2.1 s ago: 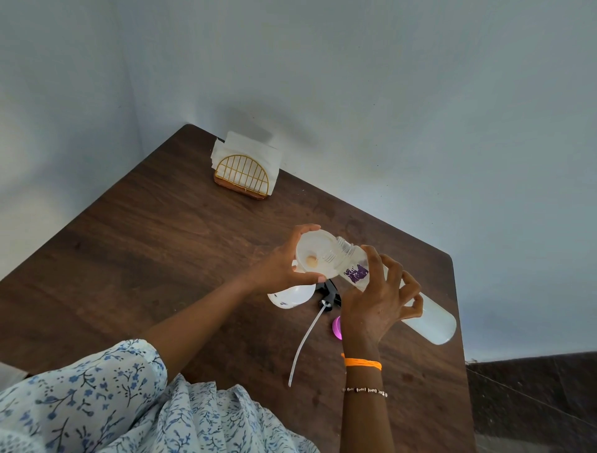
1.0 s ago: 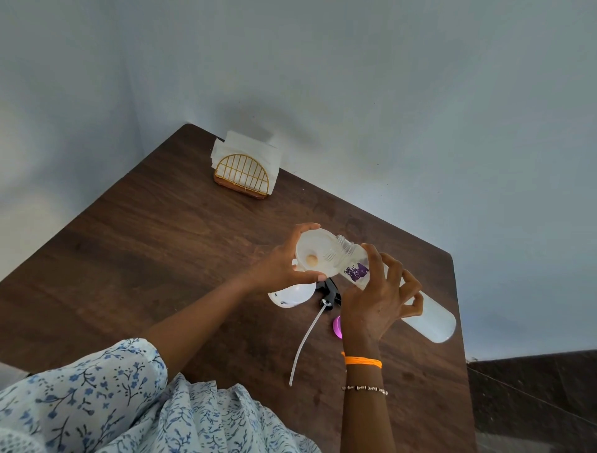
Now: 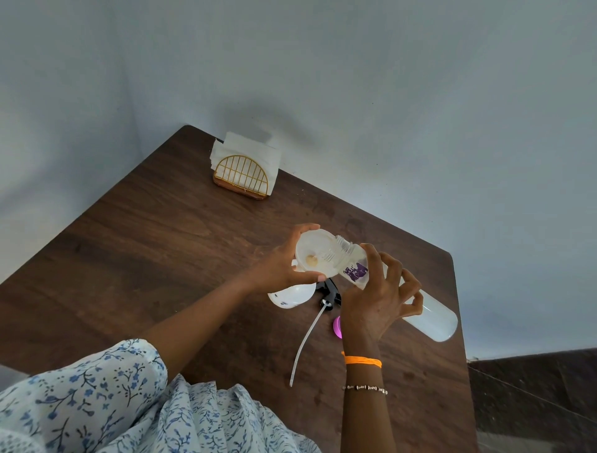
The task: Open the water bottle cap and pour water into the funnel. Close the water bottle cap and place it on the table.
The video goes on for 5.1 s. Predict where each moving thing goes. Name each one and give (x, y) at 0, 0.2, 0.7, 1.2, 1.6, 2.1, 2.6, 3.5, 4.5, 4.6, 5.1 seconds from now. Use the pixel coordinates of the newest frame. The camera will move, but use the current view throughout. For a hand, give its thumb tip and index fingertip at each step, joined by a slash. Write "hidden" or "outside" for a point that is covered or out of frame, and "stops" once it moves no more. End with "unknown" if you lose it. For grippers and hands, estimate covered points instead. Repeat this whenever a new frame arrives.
clear water bottle with purple print: (395, 290) (395, 291) (395, 290) (394, 290) (393, 289) (393, 288) (380, 286) (422, 228) (382, 201) (381, 197) (378, 191)
purple bottle cap: (338, 327) (338, 327) (338, 327) (338, 327) (338, 327) (338, 327) (338, 327) (338, 327) (348, 312) (362, 294) (468, 144)
left hand: (324, 277)/(318, 225) (323, 276)/(317, 225) (324, 277)/(318, 225) (324, 276)/(317, 224) (323, 276)/(317, 224) (322, 275)/(316, 224) (328, 275)/(320, 223) (378, 254)/(375, 196) (392, 238)/(380, 200) (392, 234)/(382, 196) (377, 223)/(374, 176)
right hand: (348, 280)/(363, 247) (347, 278)/(363, 246) (347, 279)/(364, 247) (347, 280)/(362, 247) (348, 278)/(362, 245) (348, 277)/(362, 245) (354, 268)/(385, 245) (412, 202)/(438, 189) (347, 313)/(352, 304) (363, 288)/(368, 279) (491, 140)/(493, 147)

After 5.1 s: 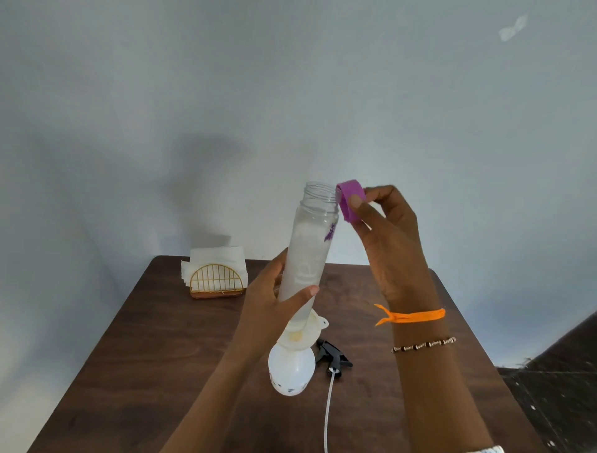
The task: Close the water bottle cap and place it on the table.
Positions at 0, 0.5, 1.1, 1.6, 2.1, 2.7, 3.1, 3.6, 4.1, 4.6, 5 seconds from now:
clear water bottle with purple print: (307, 259) (299, 263) (305, 264) (296, 259) (288, 259) (295, 255) (306, 260) (305, 253) (313, 222) (283, 250) (274, 260)
purple bottle cap: (352, 200) (323, 196) (326, 196) (304, 188) (296, 188) (304, 184) (322, 187) (332, 187) (334, 171) (291, 230) (278, 236)
left hand: (317, 285)/(300, 248) (308, 286)/(293, 245) (314, 288)/(298, 249) (306, 279)/(285, 240) (299, 276)/(279, 239) (300, 274)/(287, 240) (311, 278)/(305, 251) (317, 270)/(300, 231) (277, 261)/(271, 239) (264, 288)/(262, 276) (263, 293)/(260, 283)
right hand: (351, 200)/(358, 202) (325, 203)/(311, 174) (321, 178)/(323, 176) (336, 183)/(327, 168) (349, 182)/(330, 175) (327, 185)/(329, 162) (315, 182)/(306, 168) (323, 179)/(327, 166) (321, 171)/(334, 150) (288, 240)/(289, 217) (277, 245)/(276, 228)

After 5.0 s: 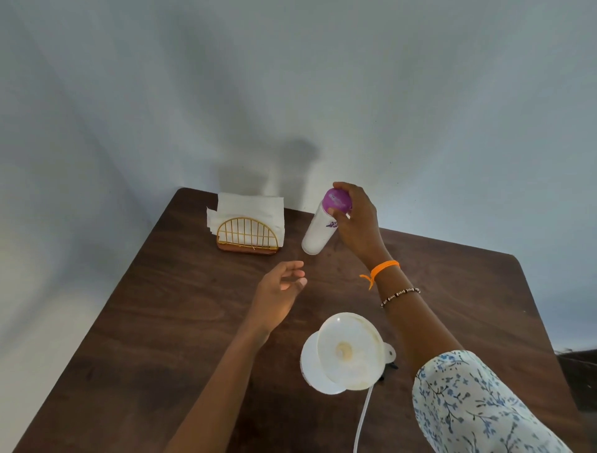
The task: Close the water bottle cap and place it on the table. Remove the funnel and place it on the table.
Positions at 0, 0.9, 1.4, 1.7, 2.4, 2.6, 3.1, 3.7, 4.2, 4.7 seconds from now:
purple bottle cap: (337, 201) (332, 189) stops
white plastic funnel: (350, 351) (350, 351) (351, 348) (385, 349) (393, 353) (398, 348) (394, 357) (398, 323) (357, 259) (350, 246)
left hand: (306, 277)/(303, 260) (327, 316)/(335, 302) (345, 370)/(347, 341) (354, 364)/(348, 338) (346, 358)/(341, 331) (349, 360)/(347, 339) (349, 359)/(346, 336) (346, 339)/(340, 306) (332, 287)/(335, 277) (336, 279)/(340, 273)
right hand: (332, 212)/(335, 187) (359, 258)/(351, 251) (376, 342)/(373, 329) (411, 344)/(407, 329) (406, 359)/(408, 346) (408, 359)/(406, 343) (401, 368)/(401, 354) (397, 337)/(395, 323) (373, 268)/(373, 257) (365, 253)/(365, 244)

